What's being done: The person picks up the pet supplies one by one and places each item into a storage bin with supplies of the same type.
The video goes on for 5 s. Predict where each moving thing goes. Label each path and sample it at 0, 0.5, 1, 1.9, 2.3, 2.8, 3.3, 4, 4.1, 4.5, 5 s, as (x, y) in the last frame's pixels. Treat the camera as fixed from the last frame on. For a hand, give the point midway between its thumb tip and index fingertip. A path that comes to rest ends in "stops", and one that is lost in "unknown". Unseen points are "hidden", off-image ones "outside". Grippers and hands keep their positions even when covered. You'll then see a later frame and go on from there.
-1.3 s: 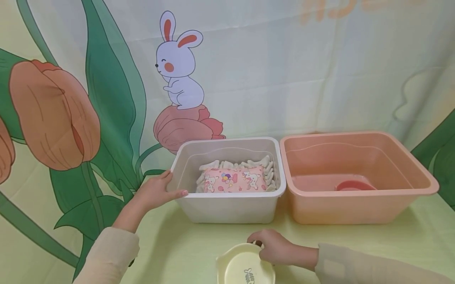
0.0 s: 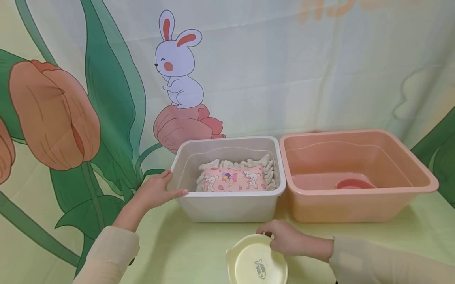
pale yellow cat bowl with fish print: (258, 264) (261, 262) (264, 260) (267, 259) (269, 257) (269, 258) (269, 254) (271, 254) (271, 253) stops
right hand: (257, 231) (260, 228) (261, 225) (264, 223) (265, 221) (265, 222) (265, 219) (265, 219) (265, 218) stops

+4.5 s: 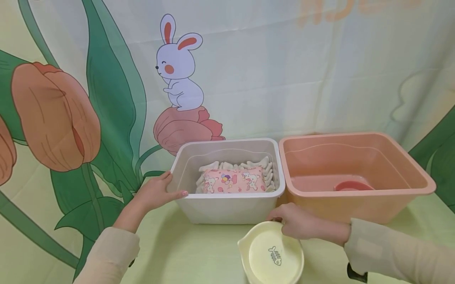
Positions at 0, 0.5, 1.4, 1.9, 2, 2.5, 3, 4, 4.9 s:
pale yellow cat bowl with fish print: (272, 252) (272, 252) (274, 249) (274, 246) (274, 245) (276, 241) (277, 237) (281, 227) (283, 219)
right hand: (266, 218) (266, 216) (266, 211) (267, 209) (267, 208) (267, 205) (268, 201) (272, 194) (274, 186)

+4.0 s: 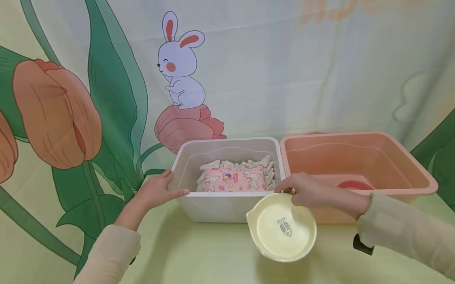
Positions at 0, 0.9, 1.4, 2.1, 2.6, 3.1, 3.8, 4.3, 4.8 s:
pale yellow cat bowl with fish print: (282, 226) (284, 218) (285, 212) (288, 207) (290, 202) (293, 197) (295, 193) (297, 190) (299, 185)
right hand: (274, 193) (275, 185) (277, 180) (279, 176) (281, 172) (283, 168) (284, 164) (284, 162) (286, 158)

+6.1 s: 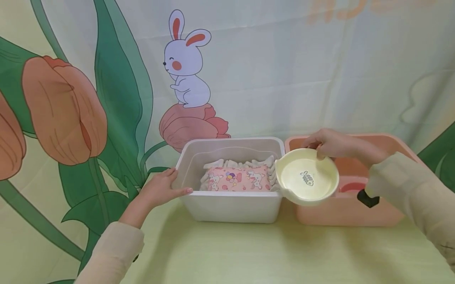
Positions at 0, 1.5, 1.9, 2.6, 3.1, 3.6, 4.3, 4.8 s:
pale yellow cat bowl with fish print: (307, 177) (315, 165) (318, 165) (323, 164) stops
right hand: (295, 154) (305, 145) (308, 144) (312, 145) stops

